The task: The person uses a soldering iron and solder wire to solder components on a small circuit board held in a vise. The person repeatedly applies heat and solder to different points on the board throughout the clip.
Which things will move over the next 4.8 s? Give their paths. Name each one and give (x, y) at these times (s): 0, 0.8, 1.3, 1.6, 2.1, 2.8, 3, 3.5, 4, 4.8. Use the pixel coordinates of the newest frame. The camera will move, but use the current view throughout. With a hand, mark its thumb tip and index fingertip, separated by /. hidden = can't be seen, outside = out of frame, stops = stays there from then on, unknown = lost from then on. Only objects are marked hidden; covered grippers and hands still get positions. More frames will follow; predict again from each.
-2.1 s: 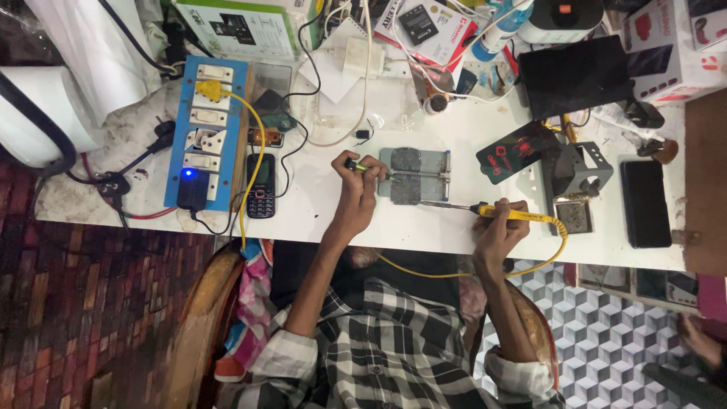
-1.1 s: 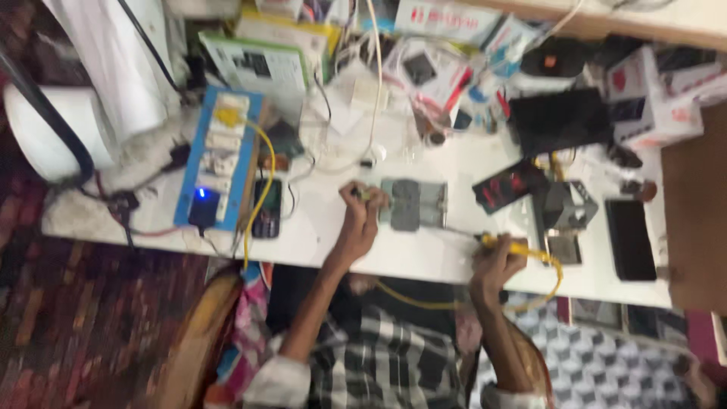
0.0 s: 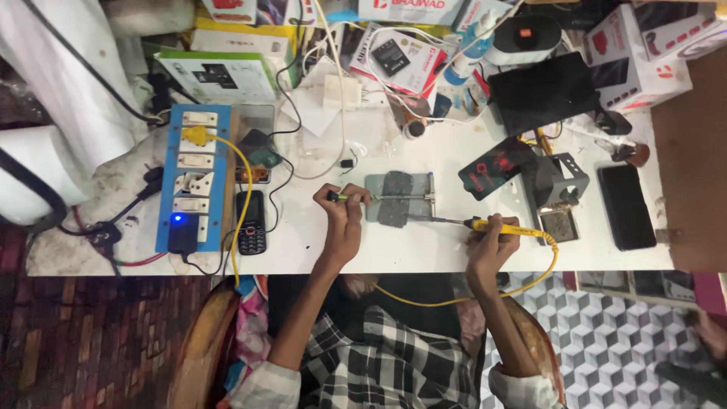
thin green tool with black end: (344, 198) (357, 202) (358, 195) (356, 191) (357, 187) (360, 194) (358, 193) (362, 192) (362, 196) (364, 198)
left hand: (356, 196)/(348, 196) (370, 204)/(357, 199) (369, 197)/(358, 190) (366, 194)/(356, 186) (365, 188)/(356, 176) (367, 192)/(359, 184) (366, 190)/(357, 182) (371, 196)/(362, 184) (370, 198)/(362, 190) (371, 199)/(362, 194)

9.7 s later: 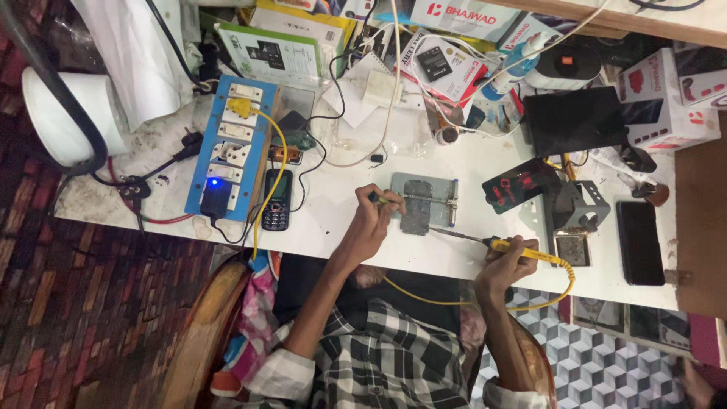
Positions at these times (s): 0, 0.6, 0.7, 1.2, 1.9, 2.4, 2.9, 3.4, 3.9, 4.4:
thin green tool with black end: (384, 201) (381, 201) (382, 202) (383, 203) (374, 181) (380, 182) (369, 188) (378, 202) stops
left hand: (389, 202)/(380, 199) (387, 204)/(377, 201) (388, 204)/(377, 203) (390, 205)/(378, 203) (379, 173)/(373, 171) (390, 177)/(380, 172) (375, 185)/(369, 177) (386, 200)/(382, 187) stops

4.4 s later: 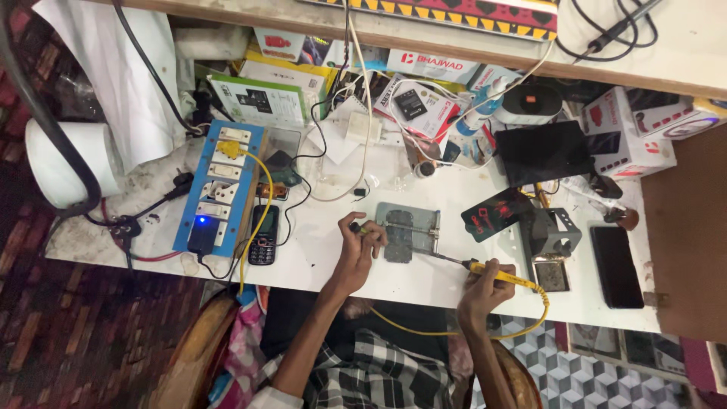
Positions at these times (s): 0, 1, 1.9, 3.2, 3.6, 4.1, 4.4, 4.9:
yellow soldering iron: (482, 268) (476, 264) (495, 271) (493, 270) stops
right hand: (495, 260)/(491, 271) (489, 256)/(481, 265) (511, 258)/(508, 271) (506, 256)/(503, 268) (509, 255)/(505, 267) (513, 254)/(509, 266) (515, 253)/(511, 268) (511, 247)/(508, 262)

